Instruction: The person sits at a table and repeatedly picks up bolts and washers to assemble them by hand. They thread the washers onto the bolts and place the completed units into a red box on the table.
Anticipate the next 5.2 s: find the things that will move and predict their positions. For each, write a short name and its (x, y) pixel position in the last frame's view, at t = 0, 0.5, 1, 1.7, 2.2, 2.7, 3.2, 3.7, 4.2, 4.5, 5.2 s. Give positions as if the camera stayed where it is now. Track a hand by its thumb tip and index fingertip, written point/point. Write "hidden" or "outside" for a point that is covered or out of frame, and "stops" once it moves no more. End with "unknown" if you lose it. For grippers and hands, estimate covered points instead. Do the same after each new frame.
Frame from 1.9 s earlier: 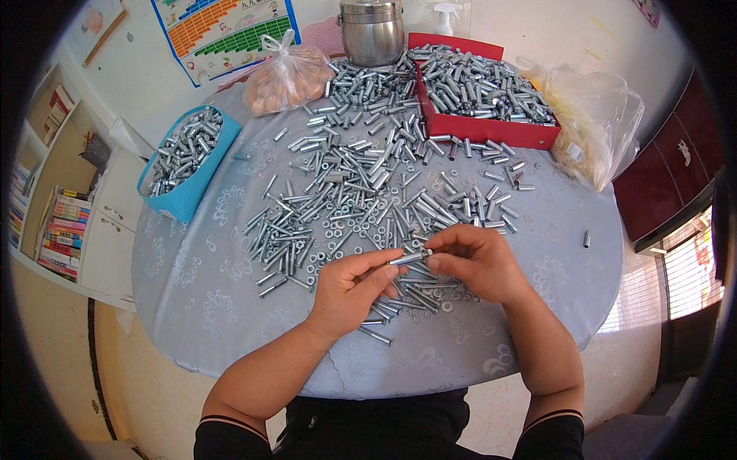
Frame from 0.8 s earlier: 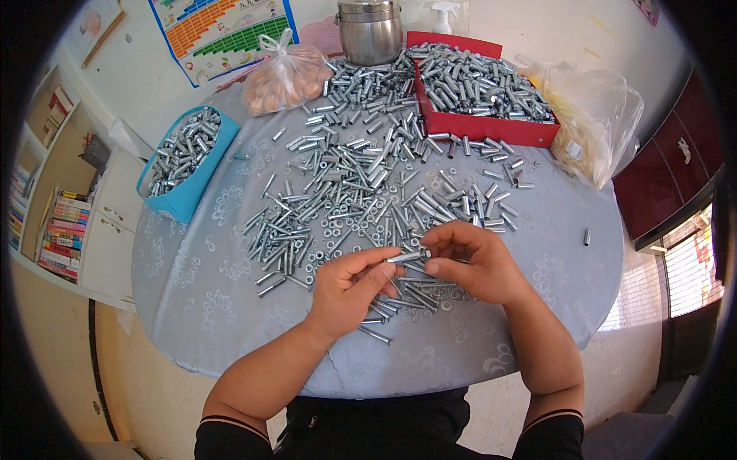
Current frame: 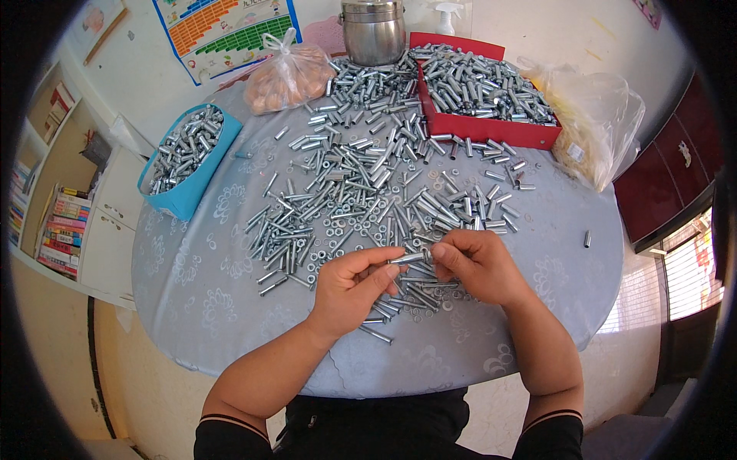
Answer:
left hand: (392, 270)/(400, 252) (394, 270)/(401, 252) (393, 271)/(400, 253) (395, 277)/(403, 257) (394, 274)/(400, 255) (375, 253)/(376, 233) (377, 256)/(381, 236) (378, 261)/(385, 248) (392, 275)/(397, 264) (394, 271)/(394, 262) (380, 258)/(387, 237)
right hand: (433, 259)/(433, 258) (430, 262)/(431, 250) (431, 264)/(430, 255) (429, 266)/(428, 255) (429, 266)/(423, 254) (444, 269)/(436, 262) (492, 196)/(469, 181) (491, 198)/(477, 201) (499, 192)/(490, 198) (479, 216)/(481, 217) (467, 271)/(456, 253)

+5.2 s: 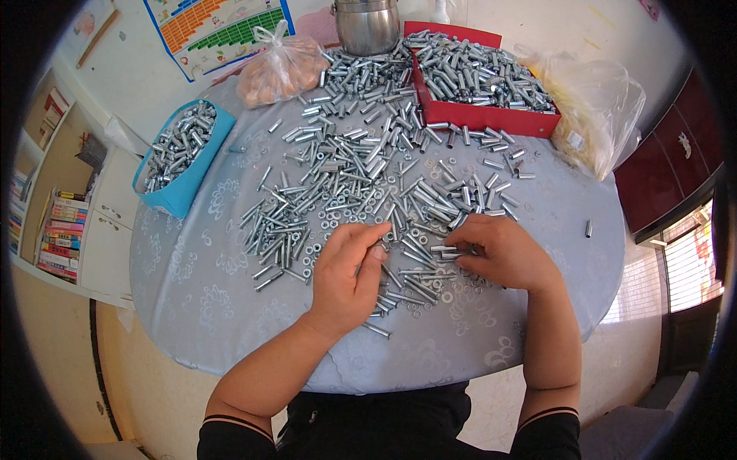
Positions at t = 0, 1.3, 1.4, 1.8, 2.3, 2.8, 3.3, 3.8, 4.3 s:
silver bolt: hidden (394, 246) (395, 245) (402, 249) (402, 251) (411, 264) (421, 275) (433, 260) (430, 259)
silver metal sleeve: (453, 255) (426, 246) (425, 244) (416, 247) (412, 250) (417, 264) (426, 275) (438, 259) (435, 258)
left hand: (377, 251)/(384, 229) (383, 251)/(388, 234) (384, 252)/(389, 232) (391, 260)/(398, 231) (394, 263)/(399, 246) (401, 273)/(406, 255) (411, 283)/(415, 269) (419, 270)/(424, 253) (419, 268)/(423, 252)
right hand: (467, 262)/(455, 244) (441, 255)/(435, 238) (441, 252)/(437, 237) (435, 251)/(434, 239) (437, 255)/(434, 244) (483, 280)/(478, 267) (470, 261)/(469, 260) (466, 270)/(466, 260) (468, 264)/(470, 258)

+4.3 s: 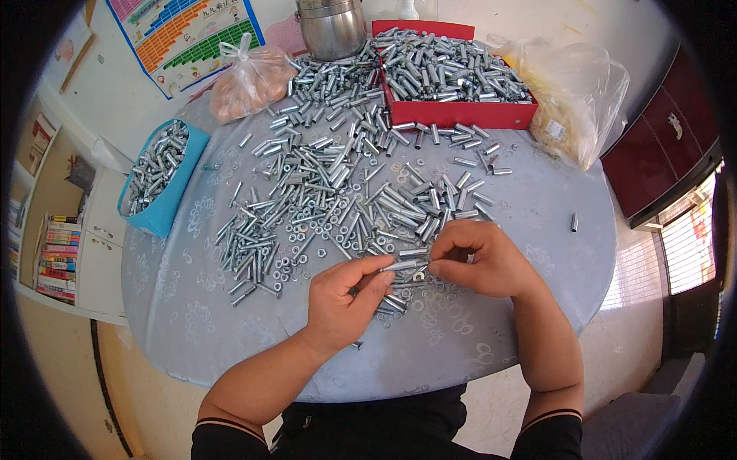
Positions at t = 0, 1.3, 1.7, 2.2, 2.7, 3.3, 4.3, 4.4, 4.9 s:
silver bolt: (397, 267) (401, 275) (423, 298) (431, 305) (416, 295) (408, 285) (390, 258) stops
silver metal sleeve: (402, 266) (406, 274) (425, 297) (434, 304) (419, 294) (410, 283) (391, 258) stops
small metal washer: (428, 262) (422, 274) (443, 297) (450, 304) (436, 292) (426, 282) hidden hidden hidden
left hand: (386, 277)/(390, 260) (389, 285)/(399, 266) (412, 308)/(423, 289) (418, 316)/(427, 295) (403, 306)/(412, 287) (393, 294)/(403, 277) (374, 270)/(382, 252) stops
right hand: (438, 271)/(439, 264) (427, 281)/(423, 262) (449, 307)/(446, 289) (507, 340)/(503, 325) (474, 318)/(475, 310) (486, 325)/(482, 317) (445, 274)/(440, 268) (442, 273)/(438, 267) (418, 253)/(417, 244)

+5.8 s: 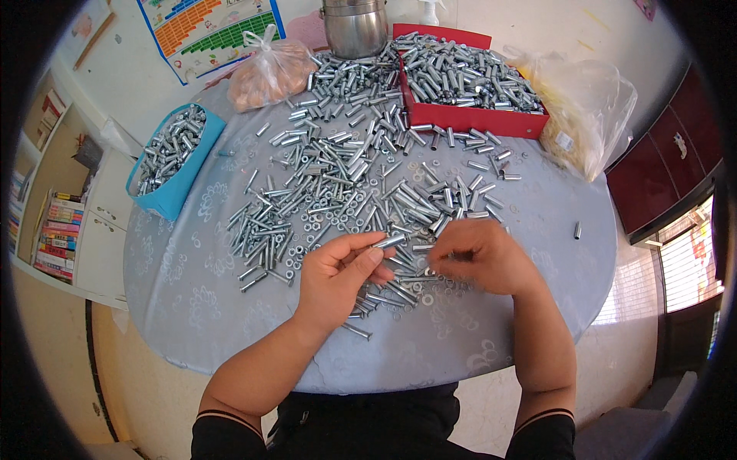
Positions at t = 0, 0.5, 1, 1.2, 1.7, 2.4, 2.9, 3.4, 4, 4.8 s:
silver bolt: (388, 242) (391, 244) (398, 249) (398, 251) (400, 253) (399, 252) (399, 252) (403, 255) hidden hidden
silver metal sleeve: (390, 240) (393, 243) (400, 248) (400, 251) (402, 253) (401, 252) (401, 251) (404, 253) hidden hidden
left hand: (377, 253)/(385, 236) (377, 253)/(385, 236) (383, 259)/(391, 242) (384, 260)/(392, 244) (386, 263)/(394, 247) (384, 260)/(392, 244) (384, 260)/(392, 245) (387, 266)/(395, 247) (359, 241)/(363, 220) (379, 262)/(386, 250)
right hand: (438, 272)/(432, 259) (430, 287)/(419, 278) (427, 253)/(428, 240) (425, 254)/(425, 238) (430, 241)/(433, 241) (429, 248)/(429, 242) (425, 257)/(425, 245) (424, 260)/(419, 245) (460, 229)/(445, 211) (494, 188)/(478, 184)

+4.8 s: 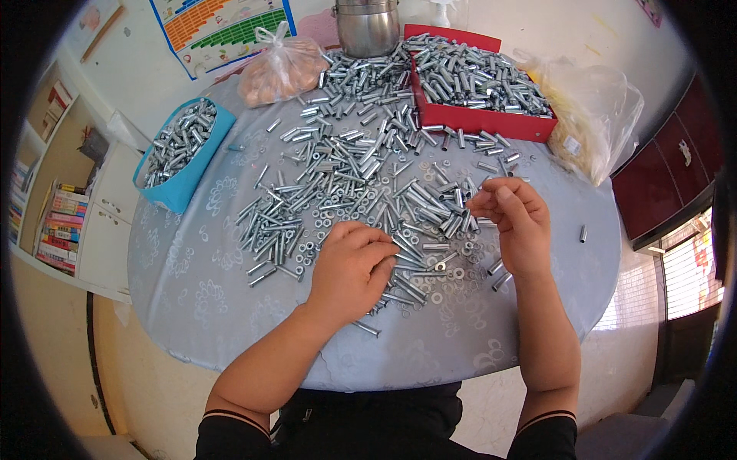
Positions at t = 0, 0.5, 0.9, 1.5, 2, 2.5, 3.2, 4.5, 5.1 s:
silver bolt: hidden hidden (401, 258) (407, 240) (405, 240) (402, 247) (398, 245) stops
silver metal sleeve: (435, 247) (435, 247) (436, 246) (442, 221) (437, 225) (420, 240) (405, 243) stops
right hand: (502, 189)/(487, 185) (450, 238)/(449, 229) (447, 256)/(441, 239) (453, 220)/(448, 207) (448, 224)/(444, 213) (437, 243)/(431, 231) (454, 263)/(449, 252) (438, 247)/(440, 240) (444, 242)/(442, 234)

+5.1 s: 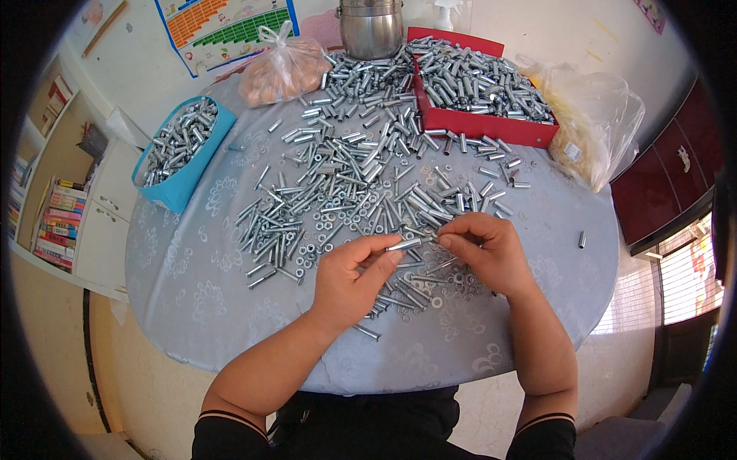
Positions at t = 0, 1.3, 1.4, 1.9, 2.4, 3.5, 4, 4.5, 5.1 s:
silver bolt: (401, 246) (406, 251) stops
silver metal sleeve: (407, 244) (412, 248) stops
right hand: (446, 246)/(444, 238) (461, 277)/(456, 268) (461, 271)/(456, 263) (445, 251)/(445, 244) (439, 260)/(436, 244) (477, 256)/(470, 247) (445, 249)/(447, 237) (439, 255)/(437, 241) (443, 253)/(442, 244)

